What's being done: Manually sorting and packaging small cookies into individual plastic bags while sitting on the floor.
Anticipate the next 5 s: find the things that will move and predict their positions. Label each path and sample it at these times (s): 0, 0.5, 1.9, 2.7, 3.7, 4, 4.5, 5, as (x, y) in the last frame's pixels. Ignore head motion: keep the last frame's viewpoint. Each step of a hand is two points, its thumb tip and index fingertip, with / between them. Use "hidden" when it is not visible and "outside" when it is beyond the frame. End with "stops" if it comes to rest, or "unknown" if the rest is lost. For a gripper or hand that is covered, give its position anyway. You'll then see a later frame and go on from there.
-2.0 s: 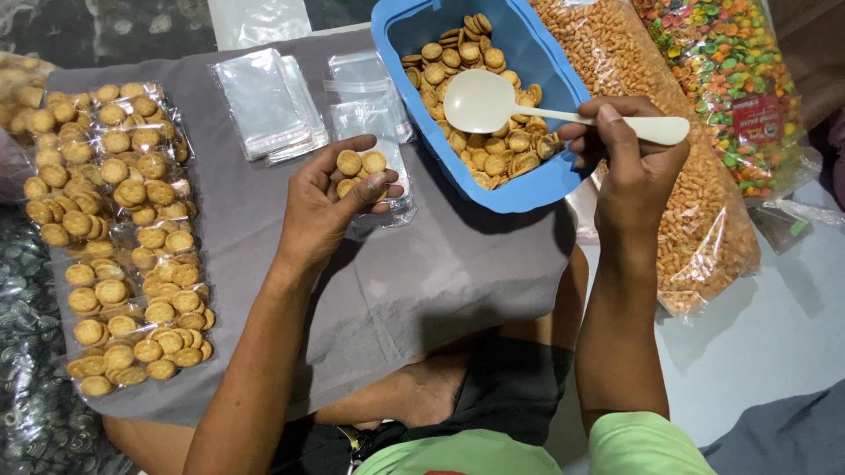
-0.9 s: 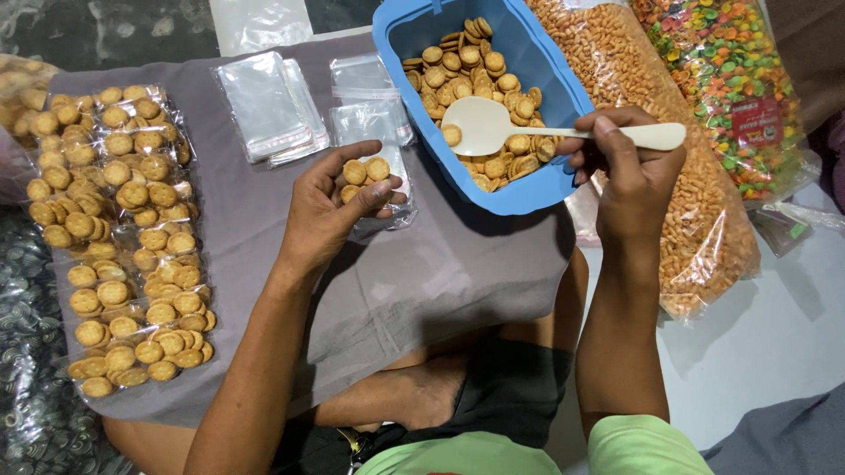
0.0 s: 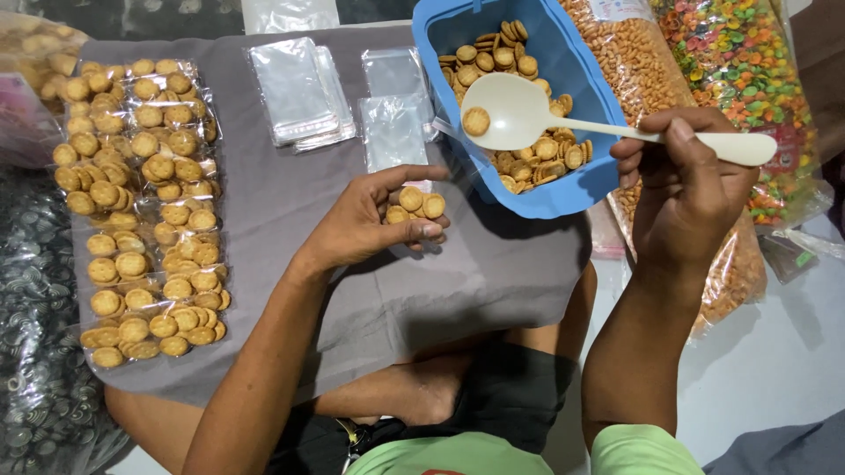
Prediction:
white plastic spoon: (574, 124) (594, 109) (597, 112) (594, 112) (600, 115) (600, 120) (591, 125) (574, 129)
small clear bag of cookies: (415, 207) (410, 183) (383, 158) (379, 156) (382, 164) (393, 172) (394, 178) (399, 180)
small round cookie: (475, 121) (430, 159) hidden hidden hidden hidden hidden hidden
left hand: (430, 234)/(444, 171) (422, 214)/(426, 158) (408, 179)/(390, 131) (402, 176)/(387, 130) (400, 171)/(393, 138) (397, 164)/(399, 140) (352, 136)/(402, 142) (363, 139)/(408, 146)
right hand: (678, 129)/(658, 121) (691, 130)/(674, 116) (681, 131)/(651, 121) (680, 132)/(650, 121) (684, 133)/(651, 123) (682, 134)/(653, 126) (671, 138)/(645, 131) (653, 138)/(625, 130)

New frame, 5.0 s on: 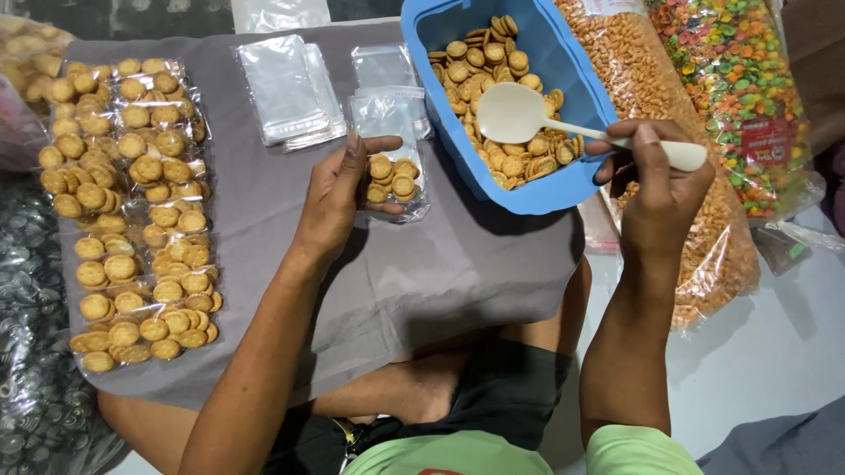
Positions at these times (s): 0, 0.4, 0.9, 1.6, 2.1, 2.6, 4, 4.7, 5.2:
white plastic spoon: (566, 127) (564, 133) (567, 147) (592, 127) (551, 126) (586, 123) (530, 126) stops
small clear bag of cookies: (392, 179) (393, 183) (396, 187) (400, 199) (412, 209) (374, 146) (298, 170) (305, 179) (302, 179)
small round cookie: hidden hidden (488, 154) (502, 117) (456, 129) hidden hidden hidden hidden
left hand: (355, 138)/(401, 145) (363, 142)/(402, 144) (372, 147)/(406, 148) (383, 159)/(417, 159) (395, 175)/(429, 177) (392, 162)/(386, 138) (277, 153)/(302, 143) (274, 162)/(288, 153) (266, 155)/(285, 149)
right hand: (645, 135)/(617, 127) (643, 135)/(617, 127) (654, 140)/(623, 140) (702, 131)/(674, 125) (657, 134)/(624, 130) (683, 162)/(647, 136) (295, 151)/(306, 126) (314, 148)/(318, 152) (319, 144)/(319, 149)

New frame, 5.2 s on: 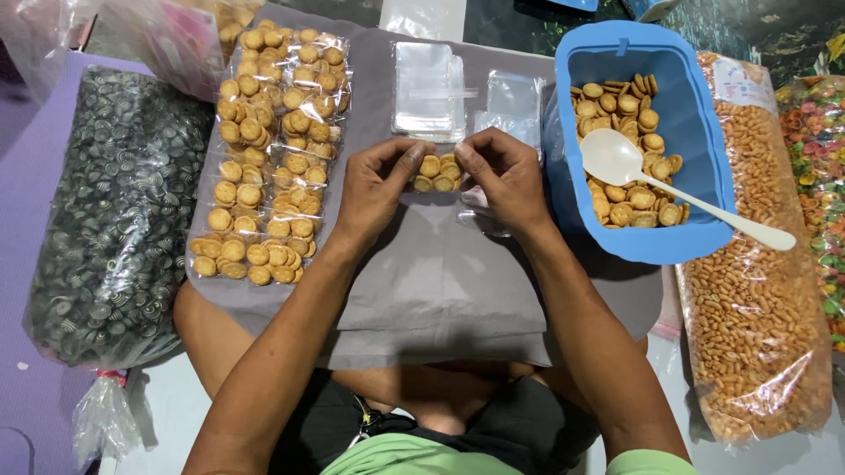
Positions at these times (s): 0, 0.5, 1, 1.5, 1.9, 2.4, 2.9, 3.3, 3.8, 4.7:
left hand: (421, 145)/(434, 144) (432, 160)/(431, 148) (417, 160)/(430, 147) (421, 159)/(420, 139) (430, 167)/(431, 164) (432, 167)/(427, 155) (440, 171)/(432, 155) (432, 165)/(432, 147) (430, 167)/(429, 149) (423, 158)/(425, 151)
right hand: (460, 149)/(457, 153) (456, 153)/(452, 146) (457, 163)/(446, 156) (476, 166)/(450, 131) (440, 185)/(441, 162) (452, 170)/(450, 146) (446, 187)/(450, 143) (452, 162)/(449, 137) (442, 174)/(449, 136) (452, 145)/(442, 153)

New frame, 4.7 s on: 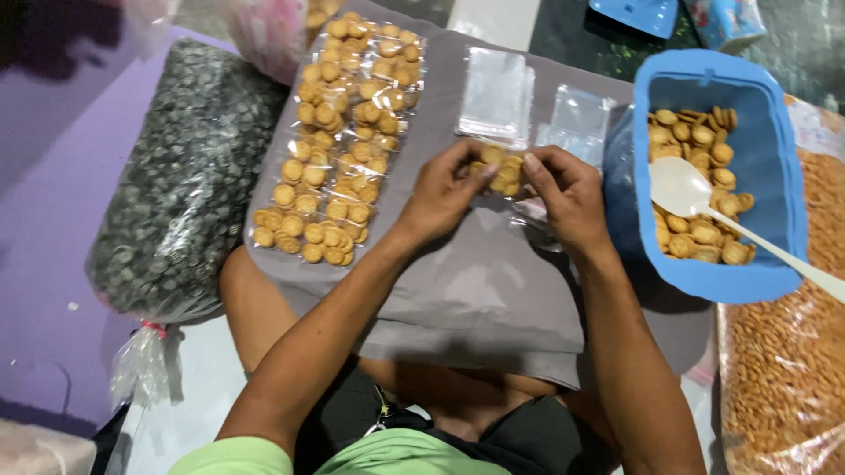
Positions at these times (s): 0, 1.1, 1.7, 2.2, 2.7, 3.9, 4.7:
white plastic spoon: (729, 224) (729, 224) (729, 224) (729, 224) (729, 224) (752, 229) (720, 223)
small clear bag of cookies: (502, 172) (499, 177) (477, 171) (492, 197) (507, 208) (506, 213) (518, 222)
left hand: (493, 167)/(495, 160) (475, 132)/(505, 166) (501, 174)/(487, 152) (515, 197)/(512, 164) (528, 205)/(530, 184) (527, 203)/(522, 184) (535, 193)/(540, 188)
right hand: (525, 158)/(512, 164) (503, 191)/(516, 173) (484, 206)/(535, 135) (547, 171)/(579, 119) outside (830, 271)/(805, 269) (770, 270)/(754, 268)

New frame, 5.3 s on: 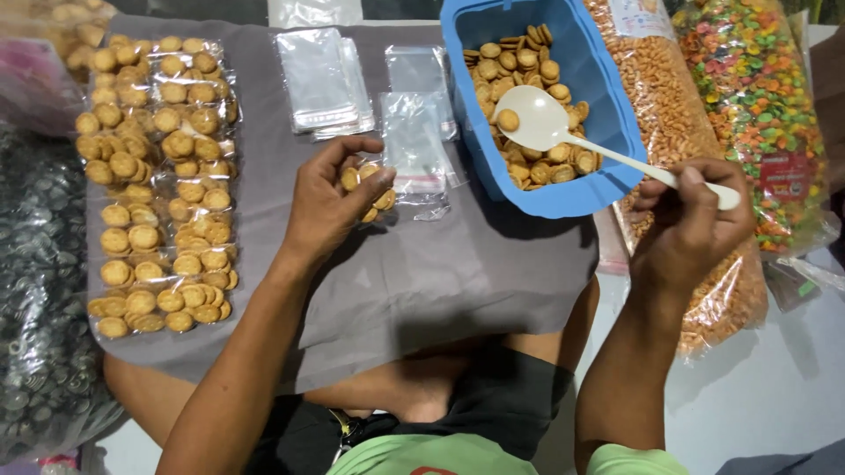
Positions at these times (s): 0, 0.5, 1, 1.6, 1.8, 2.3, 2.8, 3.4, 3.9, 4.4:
white plastic spoon: (591, 146) (548, 170) (523, 182) (549, 164) (534, 173) (529, 152) (609, 139) (596, 153) (588, 154) (589, 156)
small clear bag of cookies: (368, 189) (371, 196) (373, 197) (373, 200) (374, 202) (385, 192) (368, 171) (383, 178) (390, 187) (393, 192)
small round cookie: (508, 120) (460, 159) (433, 179) (474, 146) (458, 161) (420, 169) (382, 136) hidden hidden hidden
left hand: (389, 179)/(382, 150) (393, 187)/(387, 154) (393, 188)/(393, 174) (388, 178)/(391, 182) (388, 180)/(391, 182) (397, 212)/(400, 164) (379, 180)/(363, 148) (405, 199)/(392, 167) (409, 202)/(400, 171) (413, 210)/(406, 173)
right hand: (695, 177)/(692, 171) (667, 191)/(660, 180) (641, 192)/(632, 185) (668, 182)/(664, 172) (653, 186)/(645, 175) (670, 174)/(662, 164) (733, 179)/(725, 168) (681, 167)/(663, 171) (675, 162)/(654, 166) (679, 164)/(662, 168)

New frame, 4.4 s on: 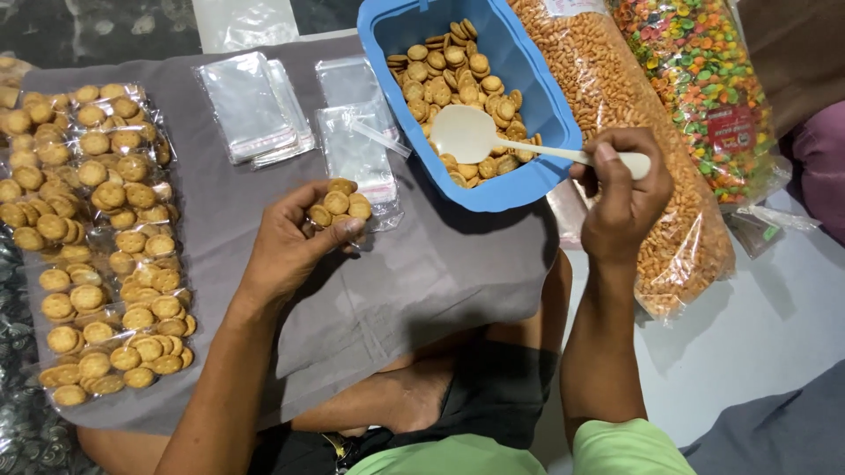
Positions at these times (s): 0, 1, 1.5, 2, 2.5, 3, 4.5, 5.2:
white plastic spoon: (520, 145) (514, 151) (513, 153) (524, 144) (525, 138) (492, 141) (468, 135) (468, 135)
small clear bag of cookies: (339, 207) (338, 208) (337, 207) (338, 207) (341, 212) (348, 211) (297, 182) (275, 180)
small round cookie: hidden hidden hidden (440, 133) (440, 121) (377, 198) hidden hidden
left hand: (361, 222)/(351, 186) (360, 221)/(350, 187) (358, 221)/(349, 187) (354, 227)/(352, 190) (358, 239)/(359, 192) (360, 241)/(362, 193) (294, 183)/(307, 160) (297, 186)/(278, 147)
right hand: (606, 142)/(593, 147) (605, 143)/(593, 149) (606, 142)/(592, 149) (623, 144)/(615, 140) (657, 142)/(642, 138) (624, 152)/(612, 143) (626, 198)/(653, 176) (274, 158)/(283, 143)

